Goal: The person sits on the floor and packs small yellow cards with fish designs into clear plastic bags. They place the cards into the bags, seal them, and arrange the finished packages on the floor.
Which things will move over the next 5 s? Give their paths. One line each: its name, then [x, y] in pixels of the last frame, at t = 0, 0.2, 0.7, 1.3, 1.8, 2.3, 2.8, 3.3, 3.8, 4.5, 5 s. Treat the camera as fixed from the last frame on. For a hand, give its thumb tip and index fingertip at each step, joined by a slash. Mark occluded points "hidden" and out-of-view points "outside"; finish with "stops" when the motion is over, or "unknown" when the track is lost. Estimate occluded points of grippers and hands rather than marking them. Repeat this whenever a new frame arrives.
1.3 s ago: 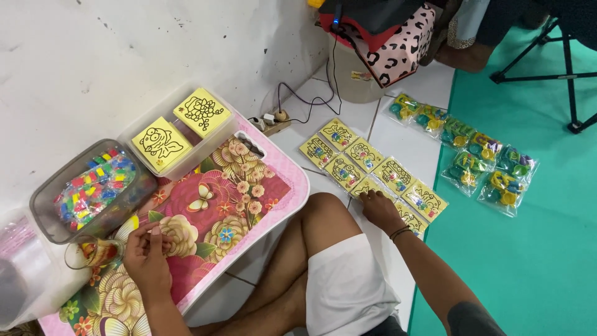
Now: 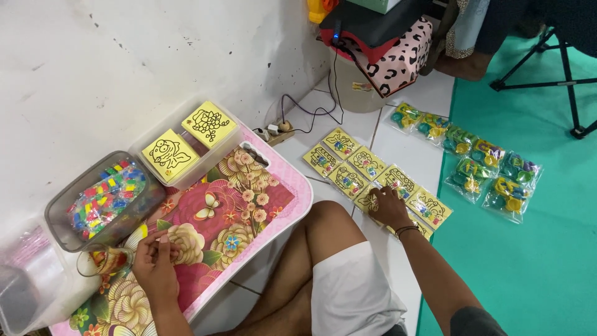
left hand: [164, 238]/[165, 233] [165, 239]/[165, 233] [165, 240]/[164, 235] [163, 241]/[163, 236] [165, 240]/[163, 235] [166, 240]/[166, 236] [167, 240]/[167, 235] [176, 236]/[177, 229] [170, 237]/[176, 229] [89, 234]/[92, 233] [106, 251]/[104, 252]
right hand: [373, 211]/[372, 193] [373, 212]/[372, 193] [373, 212]/[373, 192] [395, 189]/[395, 175] [395, 189]/[393, 178] [394, 189]/[393, 182] [396, 188]/[396, 178] [342, 148]/[340, 139] [178, 218]/[189, 213] [215, 217]/[223, 215] [201, 211]/[211, 209]

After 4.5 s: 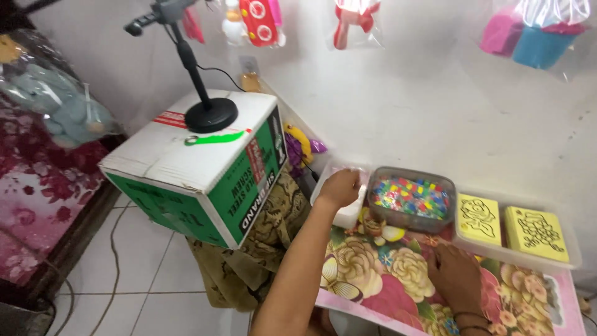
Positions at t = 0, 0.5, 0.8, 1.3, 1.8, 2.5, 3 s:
clear plastic bag: hidden hidden hidden [374, 153] [421, 220] [407, 218] [408, 216]
left hand: [354, 185]/[354, 185] [337, 199]/[331, 196] [310, 191]/[311, 186] [351, 167]/[360, 160] [394, 227]/[405, 222] [396, 229]/[388, 199] [395, 221]/[397, 220]
right hand: [434, 257]/[441, 262] [425, 241]/[433, 247] [404, 227]/[412, 234] [404, 218]/[411, 229] [459, 219]/[432, 219] [443, 215]/[440, 220] [444, 213]/[440, 214]

